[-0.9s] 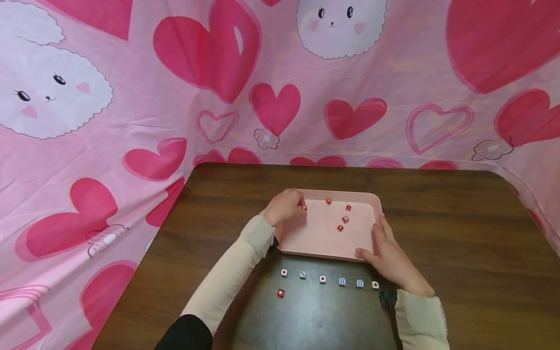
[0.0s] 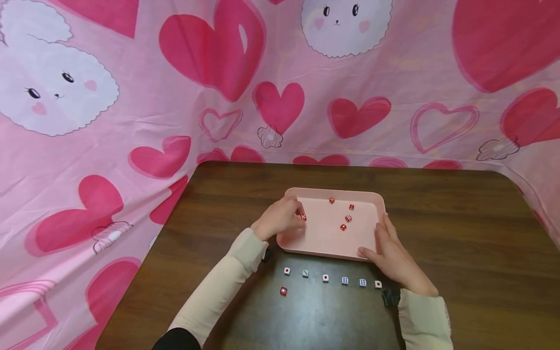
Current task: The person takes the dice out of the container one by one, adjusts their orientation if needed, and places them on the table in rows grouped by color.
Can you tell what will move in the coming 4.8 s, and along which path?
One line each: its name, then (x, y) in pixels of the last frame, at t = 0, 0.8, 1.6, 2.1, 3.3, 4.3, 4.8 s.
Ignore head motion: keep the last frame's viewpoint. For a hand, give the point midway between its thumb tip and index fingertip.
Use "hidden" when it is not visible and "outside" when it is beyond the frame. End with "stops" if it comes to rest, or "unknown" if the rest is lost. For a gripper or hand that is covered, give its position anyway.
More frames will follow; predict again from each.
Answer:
translucent red die: (303, 218) (299, 225) (299, 251) (299, 266) (303, 289) stops
left hand: (304, 222) (299, 230) (300, 256) (299, 272) (302, 295) stops

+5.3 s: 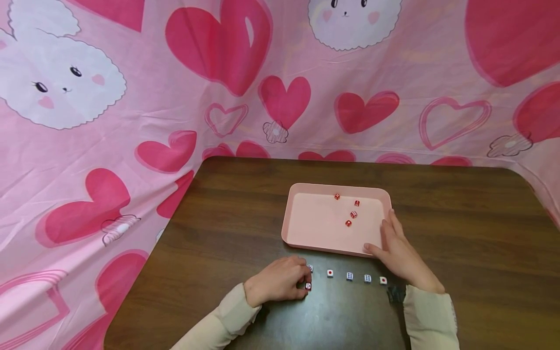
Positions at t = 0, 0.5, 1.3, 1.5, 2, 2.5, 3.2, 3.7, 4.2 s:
left hand: (307, 293) (307, 292) (307, 293) (308, 292) (314, 273) (335, 240) (348, 222) stops

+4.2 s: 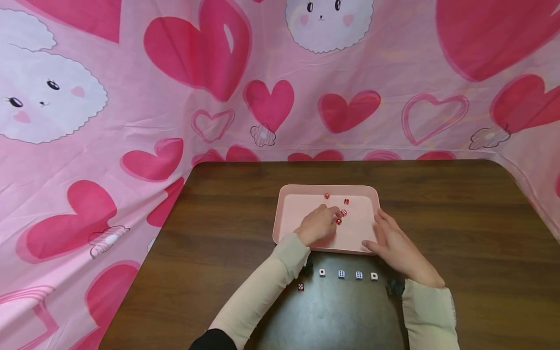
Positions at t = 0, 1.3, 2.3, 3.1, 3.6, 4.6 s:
translucent red die: (339, 222) (338, 226) (334, 224) (327, 224) (322, 229) (318, 241)
left hand: (339, 222) (338, 231) (334, 229) (327, 230) (323, 234) (319, 245)

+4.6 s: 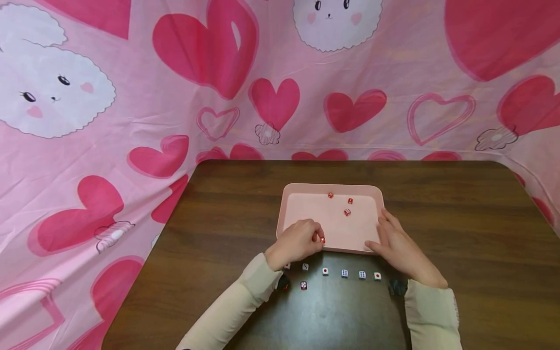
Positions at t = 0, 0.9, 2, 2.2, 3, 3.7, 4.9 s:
translucent red die: (322, 240) (323, 253) (326, 272) (326, 275) (326, 285) stops
left hand: (323, 244) (325, 257) (327, 277) (327, 281) (326, 290) stops

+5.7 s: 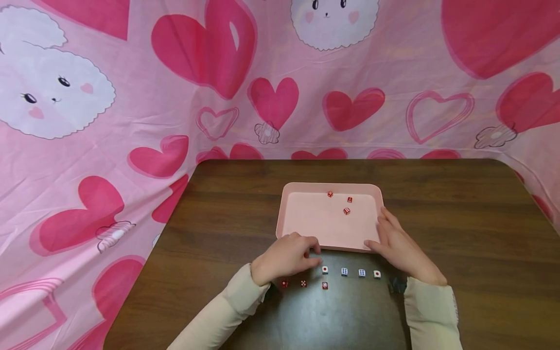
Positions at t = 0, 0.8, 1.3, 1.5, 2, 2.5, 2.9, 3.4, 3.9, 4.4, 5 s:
left hand: (320, 261) (315, 213) (317, 190) (319, 181) (327, 180) (330, 189) (330, 195) (330, 198) (327, 200) (324, 203) (323, 204)

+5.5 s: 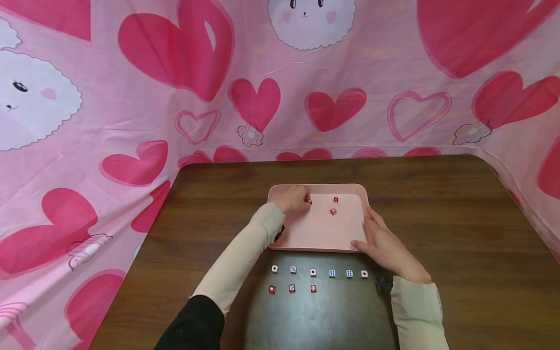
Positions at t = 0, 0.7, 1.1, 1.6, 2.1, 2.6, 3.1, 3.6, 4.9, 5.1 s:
translucent red die: (310, 201) (306, 204) (305, 204) (304, 204) (306, 204) (305, 211) (305, 219) (306, 227) (314, 247) (315, 251)
left hand: (309, 206) (306, 206) (304, 208) (304, 208) (305, 208) (305, 214) (305, 223) (306, 231) (314, 251) (315, 255)

